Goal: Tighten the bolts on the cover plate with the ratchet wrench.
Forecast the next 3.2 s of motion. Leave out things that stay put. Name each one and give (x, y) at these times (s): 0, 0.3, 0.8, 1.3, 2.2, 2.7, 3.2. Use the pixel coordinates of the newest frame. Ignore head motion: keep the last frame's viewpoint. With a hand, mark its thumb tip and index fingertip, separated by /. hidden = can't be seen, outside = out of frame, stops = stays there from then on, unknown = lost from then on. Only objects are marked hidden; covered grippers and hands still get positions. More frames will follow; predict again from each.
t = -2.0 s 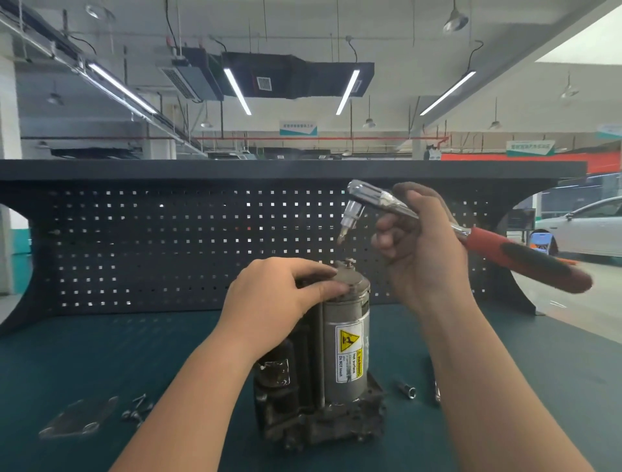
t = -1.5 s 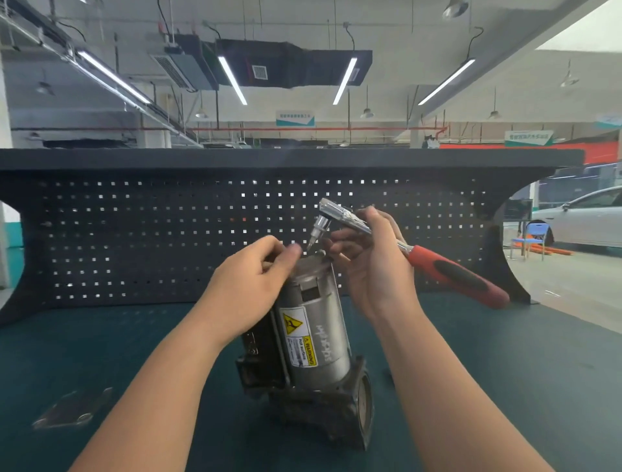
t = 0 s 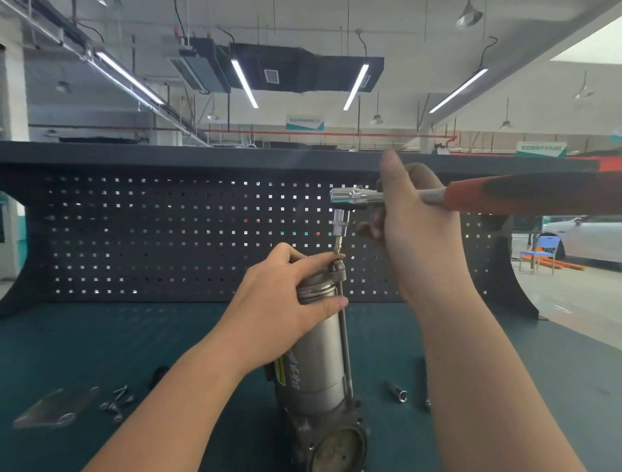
red-handled ratchet wrench: (466, 196) (456, 196) (455, 197) (457, 196) (443, 173) (396, 173) (468, 222)
metal cylindrical compressor with warning label: (316, 370) (314, 368) (315, 369) (311, 361) (314, 356) stops
left hand: (349, 295)/(342, 248) (343, 284)/(345, 258) (346, 298)/(334, 250) (341, 235)/(328, 288) (339, 231)/(350, 248) (346, 239)/(352, 259) (359, 230)/(365, 251)
right hand: (384, 151)/(382, 188) (367, 159)/(370, 191) (371, 164)/(370, 193) (361, 163)/(368, 195) (325, 165)/(348, 195) (329, 203)/(349, 212) (393, 184)/(393, 200)

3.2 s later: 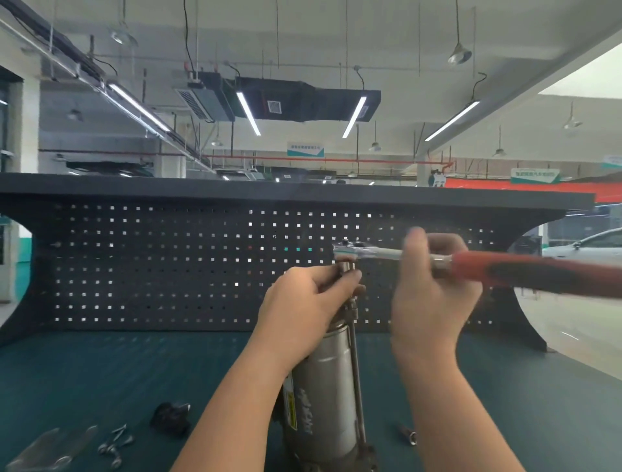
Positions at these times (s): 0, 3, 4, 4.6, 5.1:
red-handled ratchet wrench: (476, 267) (457, 272) (416, 284) (470, 241) (472, 237)
metal cylindrical compressor with warning label: (326, 399) (330, 410) (333, 409) (340, 423) (340, 414)
left hand: (369, 270)/(374, 290) (361, 272)/(359, 309) (355, 277)/(342, 312) (358, 271)/(356, 301) (367, 268)/(369, 296)
right hand: (402, 227)/(402, 243) (384, 216)/(376, 208) (339, 218)/(343, 236) (384, 210)/(386, 244) (426, 189)/(423, 234)

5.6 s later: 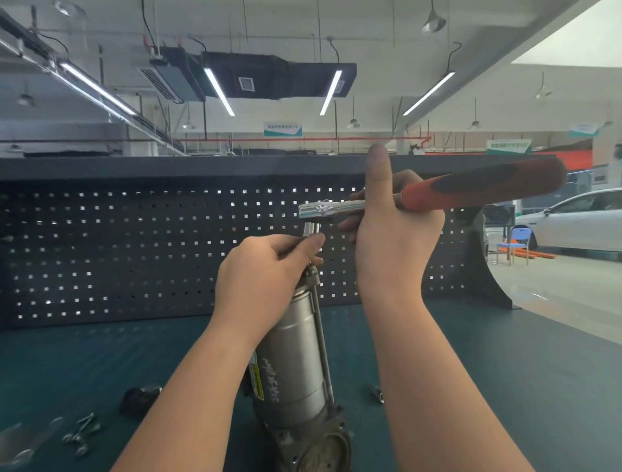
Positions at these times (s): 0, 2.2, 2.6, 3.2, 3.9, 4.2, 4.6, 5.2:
red-handled ratchet wrench: (428, 194) (405, 199) (417, 188) (373, 186) (411, 198) (412, 203) (432, 212) (403, 223)
left hand: (318, 231)/(321, 259) (307, 229)/(310, 270) (321, 238)/(328, 254) (309, 240)/(312, 275) (314, 238)/(316, 281) (290, 235)/(312, 277) (322, 231)/(328, 260) (309, 242)/(304, 284)
right hand: (378, 146)/(381, 205) (329, 146)/(332, 178) (345, 151)/(340, 175) (289, 150)/(298, 199) (335, 157)/(332, 181) (356, 165)/(367, 136) (380, 169)/(384, 162) (321, 182)/(302, 167)

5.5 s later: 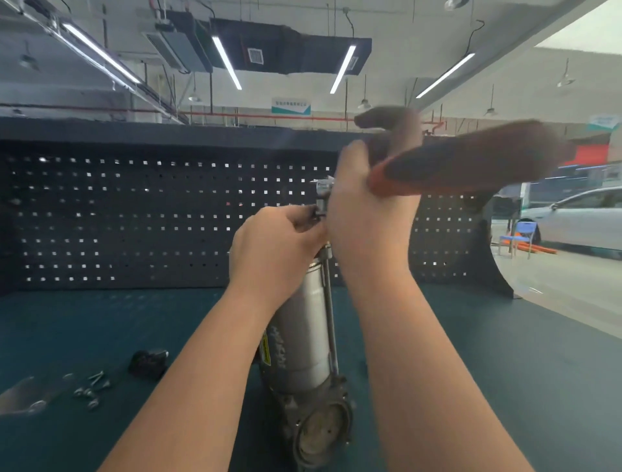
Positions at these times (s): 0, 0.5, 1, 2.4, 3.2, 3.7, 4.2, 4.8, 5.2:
red-handled ratchet wrench: (432, 168) (437, 185) (448, 166) (448, 184) (414, 133) (443, 188) (443, 181) (433, 164) (246, 198)
left hand: (327, 212)/(330, 240) (338, 203)/(342, 233) (327, 206)/(331, 242) (340, 208)/(344, 234) (318, 220)/(331, 244) (340, 210)/(345, 231) (338, 214)/(342, 238) (326, 212)/(335, 249) (286, 237)/(302, 250)
right hand: (356, 148)/(362, 124) (387, 163)/(391, 160) (350, 150)/(354, 130) (405, 147)/(408, 151) (339, 130)/(335, 119) (385, 166)/(370, 161) (395, 136)/(398, 138) (358, 136)/(362, 112) (278, 157)/(257, 92)

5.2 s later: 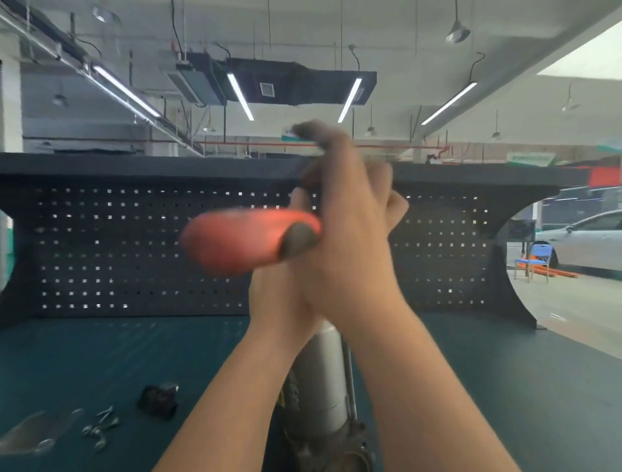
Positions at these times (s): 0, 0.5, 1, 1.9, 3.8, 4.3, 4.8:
red-handled ratchet wrench: (267, 236) (441, 191) (469, 213) (250, 267) (300, 216) (265, 234) (467, 213)
left hand: (304, 272)/(319, 283) (344, 251)/(341, 285) (354, 240)/(359, 264) (305, 218)/(343, 263) (326, 261)/(327, 277) (352, 245)/(354, 282) (354, 236)/(351, 272)
right hand: (299, 196)/(280, 137) (364, 184)/(380, 142) (396, 191)/(408, 174) (290, 214)/(269, 157) (317, 203)/(312, 148) (309, 197)/(302, 155) (402, 193)/(419, 175)

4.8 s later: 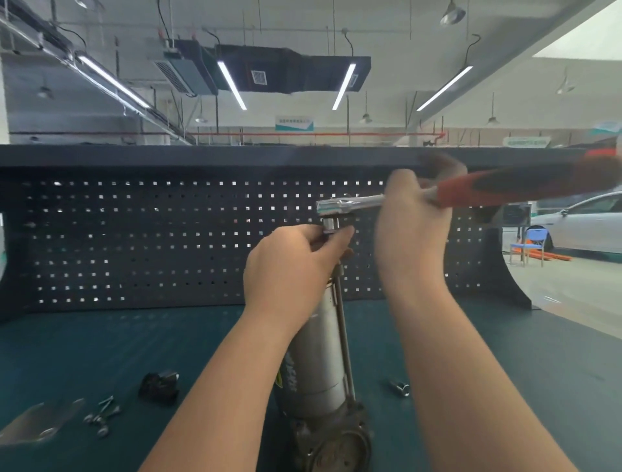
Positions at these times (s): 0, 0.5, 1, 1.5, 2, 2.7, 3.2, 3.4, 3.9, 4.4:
red-handled ratchet wrench: (462, 190) (458, 198) (472, 208) (323, 215) (302, 195) (427, 183) (263, 234) (450, 198) (447, 182) (261, 230)
left hand: (348, 217)/(346, 254) (350, 222)/(354, 249) (352, 228)/(344, 258) (324, 223)/(331, 249) (304, 239)/(314, 258) (342, 240)/(337, 267) (313, 239)/(320, 253) (353, 221)/(360, 251) (337, 232)/(331, 271) (308, 218)/(315, 197)
right hand: (395, 172)/(412, 154) (409, 177)/(419, 167) (398, 175)/(454, 131) (323, 186)/(307, 126) (334, 157)/(334, 121) (343, 177)/(355, 112) (301, 185)/(292, 109) (396, 172)/(412, 155) (359, 176)/(369, 111) (295, 183)/(296, 91)

